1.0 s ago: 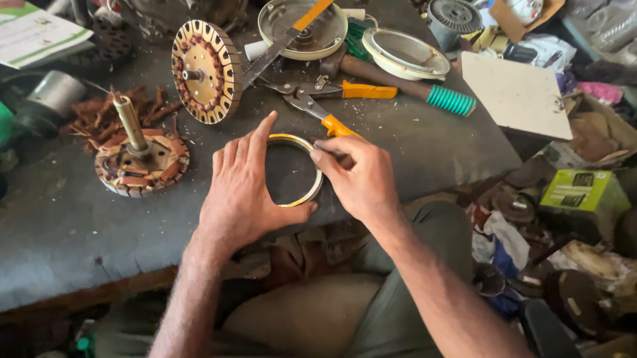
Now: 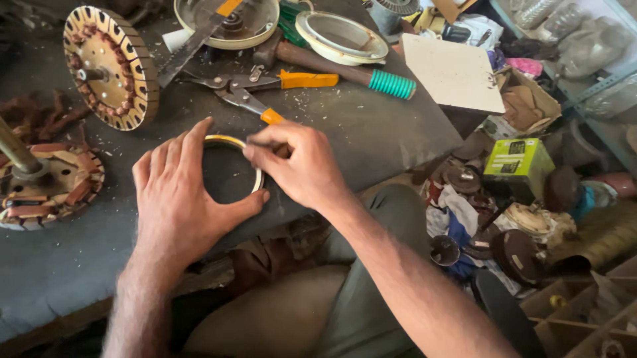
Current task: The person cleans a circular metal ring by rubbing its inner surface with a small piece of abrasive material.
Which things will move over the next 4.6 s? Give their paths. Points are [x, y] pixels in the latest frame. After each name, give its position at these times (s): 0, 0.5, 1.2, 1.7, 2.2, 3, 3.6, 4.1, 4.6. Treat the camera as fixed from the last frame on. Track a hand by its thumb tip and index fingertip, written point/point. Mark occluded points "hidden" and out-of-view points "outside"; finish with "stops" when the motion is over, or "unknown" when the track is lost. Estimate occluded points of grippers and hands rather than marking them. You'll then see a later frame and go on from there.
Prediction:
metal ring with yellow rim: [224, 175] [218, 174] [218, 175] [217, 171] [195, 162] [220, 169] [233, 181] [233, 181] [224, 171]
small piece of sandpaper: [255, 144] [258, 155] [256, 144] [260, 165] [302, 111] [309, 114] [333, 132] [314, 109] [278, 129]
left hand: [258, 199]/[199, 123] [257, 195]/[194, 116] [251, 220]/[195, 118] [257, 210]/[182, 107] [235, 194]/[131, 93] [246, 193]/[163, 100] [231, 264]/[208, 206] [287, 197]/[191, 132] [266, 204]/[203, 128]
right hand: [244, 152]/[248, 146] [245, 153]/[247, 144] [246, 161]/[252, 151] [246, 173]/[262, 169] [295, 125]/[307, 127] [302, 124]/[315, 122] [317, 131]/[332, 128] [310, 135]/[320, 126] [280, 153]/[282, 142]

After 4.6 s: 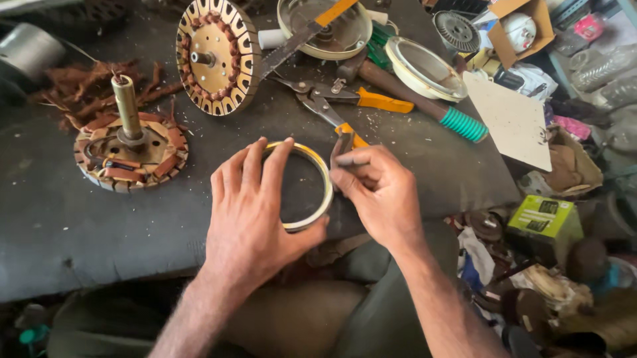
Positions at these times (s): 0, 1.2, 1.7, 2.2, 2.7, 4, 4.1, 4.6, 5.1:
small piece of sandpaper: [340, 152] [331, 169] [324, 161] [337, 166] [340, 168] [360, 151] [357, 154] [363, 147] [331, 153]
right hand: [337, 176]/[342, 165] [326, 173]/[335, 176] [319, 172]/[326, 171] [330, 171]/[333, 173] [333, 173]/[338, 175] [366, 156]/[371, 146] [369, 158]/[373, 147] [363, 161]/[369, 137] [337, 170]/[339, 162]

